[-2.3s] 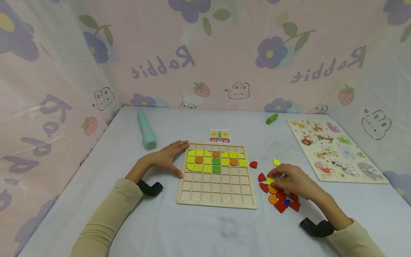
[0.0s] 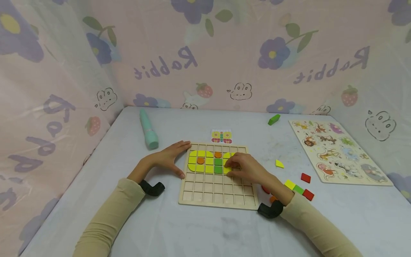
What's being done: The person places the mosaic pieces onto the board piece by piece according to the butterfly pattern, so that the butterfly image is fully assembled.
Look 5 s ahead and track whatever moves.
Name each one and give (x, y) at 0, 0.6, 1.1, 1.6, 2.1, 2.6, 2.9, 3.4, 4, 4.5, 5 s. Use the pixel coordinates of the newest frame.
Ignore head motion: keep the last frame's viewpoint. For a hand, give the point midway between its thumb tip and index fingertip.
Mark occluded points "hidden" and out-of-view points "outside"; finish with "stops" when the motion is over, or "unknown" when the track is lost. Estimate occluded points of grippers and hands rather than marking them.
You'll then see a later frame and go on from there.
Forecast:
yellow square tile: (290, 185) (290, 185) (290, 185) (290, 183) (263, 172) (239, 170) stops
yellow quarter-circle tile: (279, 164) (279, 164) (279, 164) (279, 164) (279, 164) (279, 164) (279, 164) (279, 164) (279, 163) (271, 162) (248, 169)
right hand: (228, 172) (244, 168) (284, 180) (288, 185) (264, 176) (240, 172) (237, 172) (244, 168) (281, 164) (272, 166) (249, 173)

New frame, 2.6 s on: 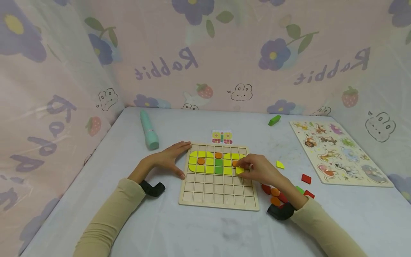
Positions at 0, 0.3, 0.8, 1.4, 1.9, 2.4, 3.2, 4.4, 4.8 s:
yellow quarter-circle tile: (280, 165) (280, 165) (280, 165) (280, 164) (272, 163) (248, 170) (246, 172) stops
right hand: (240, 172) (238, 173) (245, 169) (282, 165) (273, 166) (249, 174) (249, 175) (263, 167) (269, 168)

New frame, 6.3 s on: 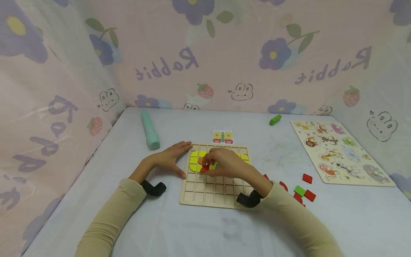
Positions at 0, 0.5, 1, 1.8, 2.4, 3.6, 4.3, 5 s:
red quarter-circle tile: (205, 168) (193, 177) stops
red square tile: (310, 196) (310, 196) (310, 196) (310, 196) (310, 196) (310, 196) (310, 195) (272, 182)
right hand: (207, 172) (193, 179) (193, 178) (192, 179) (204, 174) (287, 185) (310, 197) (272, 185)

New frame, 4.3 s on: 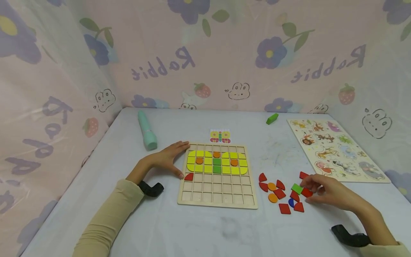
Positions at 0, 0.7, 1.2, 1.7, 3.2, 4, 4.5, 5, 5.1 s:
red square tile: (307, 193) (269, 180) (210, 176) (198, 177) stops
red square tile: (304, 176) (304, 176) (304, 176) (304, 176) (304, 176) (303, 176) (264, 172) (218, 172) (214, 173)
right hand: (307, 195) (269, 183) (209, 178) (197, 179) (290, 173) (303, 177) (263, 174) (217, 175) (212, 176)

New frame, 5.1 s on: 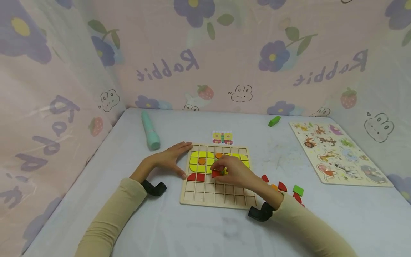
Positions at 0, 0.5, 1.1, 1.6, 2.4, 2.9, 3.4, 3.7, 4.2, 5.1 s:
green square tile: (298, 191) (298, 191) (298, 191) (298, 191) (299, 188) (282, 179) (234, 179) (222, 177) stops
right hand: (215, 176) (209, 179) (238, 169) (286, 182) (299, 189) (282, 182) (235, 180) (221, 179) (219, 181) (268, 179)

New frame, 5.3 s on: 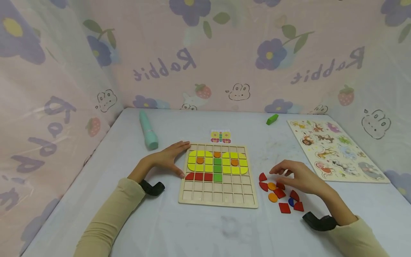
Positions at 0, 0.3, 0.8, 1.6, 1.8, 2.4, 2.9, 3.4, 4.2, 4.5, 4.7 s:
red square tile: (279, 193) (279, 193) (279, 193) (247, 182) (236, 180) (227, 178) stops
right hand: (276, 179) (286, 186) (282, 194) (250, 186) (238, 182) (228, 180) (235, 176) (278, 182) (290, 204) (284, 207) (285, 208)

